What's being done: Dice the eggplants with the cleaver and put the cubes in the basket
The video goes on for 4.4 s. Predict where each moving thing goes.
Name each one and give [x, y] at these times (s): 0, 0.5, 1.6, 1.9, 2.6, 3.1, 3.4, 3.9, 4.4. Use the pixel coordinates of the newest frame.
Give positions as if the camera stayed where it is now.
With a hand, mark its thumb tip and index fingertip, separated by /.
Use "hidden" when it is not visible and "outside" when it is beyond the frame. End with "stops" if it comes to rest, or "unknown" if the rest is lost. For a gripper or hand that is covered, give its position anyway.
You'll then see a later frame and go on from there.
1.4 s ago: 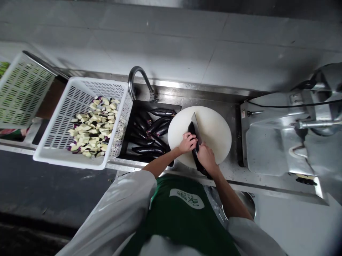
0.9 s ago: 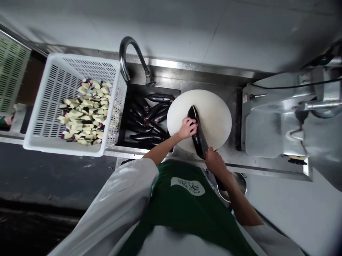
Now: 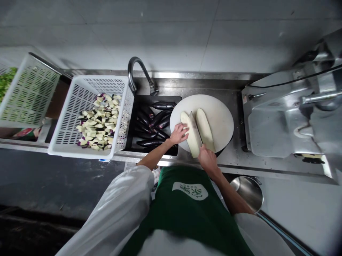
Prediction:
steel cleaver: [196, 130] [188, 119] [219, 149] [205, 117] [212, 143] [237, 181] [242, 172] [228, 129] [222, 128]
large purple eggplant: [191, 134] [191, 134] [193, 133] [195, 136] [195, 134] [196, 132] [205, 132] [199, 129] [197, 132]
left hand: [188, 134]/[189, 130] [188, 135]/[190, 132] [188, 129]/[188, 128] [203, 126]/[204, 125] [202, 127]/[203, 123] [188, 143]/[204, 131] [199, 138]/[212, 127] [204, 141]/[200, 122] [204, 133]/[199, 123]
right hand: [201, 151]/[202, 149] [193, 136]/[194, 135] [223, 173]/[224, 175] [212, 137]/[211, 134] [218, 162]/[217, 163] [239, 204]/[237, 206] [238, 187]/[237, 189] [229, 148]/[230, 147] [228, 147]/[228, 148]

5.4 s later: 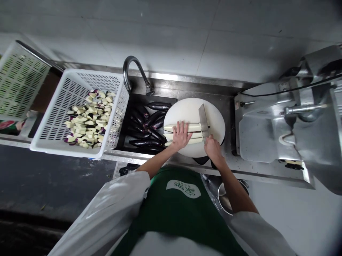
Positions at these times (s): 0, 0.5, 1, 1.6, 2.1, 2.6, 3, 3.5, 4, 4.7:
steel cleaver: [204, 122] [199, 121] [190, 125] [184, 125] [180, 127] [176, 127] [182, 130] [180, 128] [178, 124] [191, 123]
left hand: [192, 134]/[188, 124] [188, 135]/[184, 125] [185, 134]/[181, 125] [180, 133]/[176, 124] [173, 132]/[169, 124] [177, 139]/[173, 128] [179, 144]/[176, 127] [177, 133]/[174, 123] [173, 132]/[169, 122] [179, 136]/[174, 124]
right hand: [207, 140]/[207, 140] [201, 140]/[202, 139] [194, 142]/[195, 141] [188, 142]/[189, 141] [183, 144]/[185, 143] [179, 147]/[181, 144] [185, 145]/[187, 145] [186, 146]/[187, 145] [183, 142]/[184, 141] [193, 139]/[194, 142]

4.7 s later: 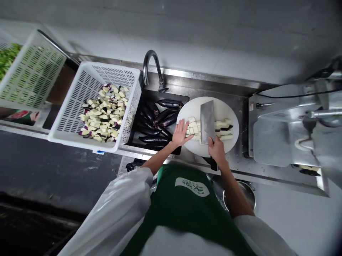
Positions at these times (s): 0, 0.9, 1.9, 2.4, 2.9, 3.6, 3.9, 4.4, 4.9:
steel cleaver: [207, 122] [221, 157] [201, 146] [131, 122] [183, 140] [250, 164] [250, 150] [248, 150] [247, 150]
first bunch of eggplant cubes: hidden hidden [204, 134] [117, 107] hidden hidden hidden hidden hidden
left hand: [193, 136]/[188, 122] [202, 143]/[203, 127] [207, 145]/[207, 134] [131, 118]/[120, 108] [123, 116]/[125, 114] [199, 131]/[197, 132] [198, 130]/[197, 131] [199, 130]/[198, 133] [178, 137]/[178, 139]
right hand: [209, 139]/[209, 142] [212, 162]/[211, 169] [193, 148]/[193, 153] [135, 135]/[136, 136] unknown

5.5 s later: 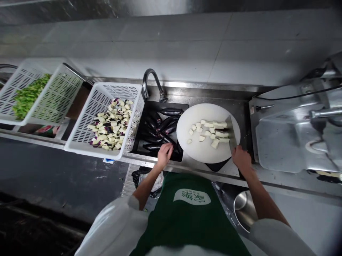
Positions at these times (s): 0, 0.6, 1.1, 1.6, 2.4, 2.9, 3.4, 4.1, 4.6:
steel cleaver: [231, 133] [236, 148] [222, 148] [195, 142] [145, 129] [238, 160] [229, 148] [219, 134] [184, 126]
large purple eggplant: [211, 132] [213, 132] [210, 126] [210, 126] [210, 126] [210, 126] [219, 128] [217, 130] [181, 119]
left hand: [172, 150]/[173, 147] [216, 149]/[216, 132] [221, 148]/[223, 140] [218, 149]/[222, 141] [100, 131]/[101, 128] [192, 142]/[195, 123] [211, 140]/[221, 125] [216, 144]/[220, 133] [186, 133]/[185, 118]
right hand: [234, 149]/[236, 151] [231, 160]/[237, 165] [215, 157]/[219, 162] unknown

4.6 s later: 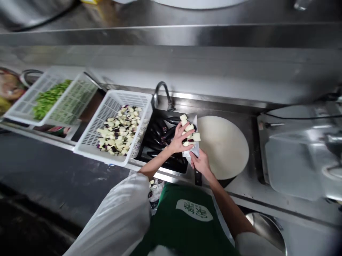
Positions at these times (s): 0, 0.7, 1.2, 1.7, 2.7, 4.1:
steel cleaver: [191, 139] [161, 132] [212, 154] [219, 157] [218, 155] [220, 164]
left hand: [193, 146]/[194, 131] [112, 139]/[104, 137] [136, 115]/[128, 110] [171, 147]/[167, 141] [176, 158]/[178, 153] [186, 149]/[181, 153]
right hand: [188, 153]/[192, 154] [167, 147]/[172, 151] [211, 170]/[214, 176] [218, 171]/[220, 174] [215, 169]/[218, 173] [226, 187]/[227, 190]

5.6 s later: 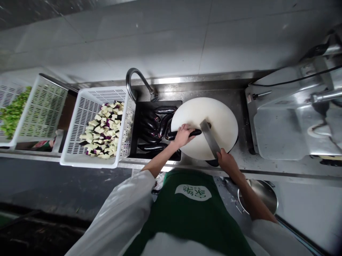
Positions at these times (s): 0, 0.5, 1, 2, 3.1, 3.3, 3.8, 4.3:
steel cleaver: [210, 138] [206, 140] [223, 138] [220, 144] [207, 140] [204, 140] [195, 129] [194, 130]
slender purple eggplant: [185, 134] [188, 133] [184, 120] [191, 123] [194, 138] stops
eggplant end slices: [209, 125] [209, 125] [209, 125] [131, 196] hidden hidden hidden hidden
left hand: [194, 135]/[195, 129] [191, 135]/[190, 131] [188, 122]/[187, 117] [143, 185]/[141, 181] [194, 142]/[198, 138] stops
right hand: [217, 153]/[218, 154] [212, 157]/[212, 159] [226, 159]/[227, 161] [224, 159]/[227, 157] [215, 158]/[216, 159] [210, 159]/[211, 160] [202, 148]/[203, 149] [201, 147]/[202, 147]

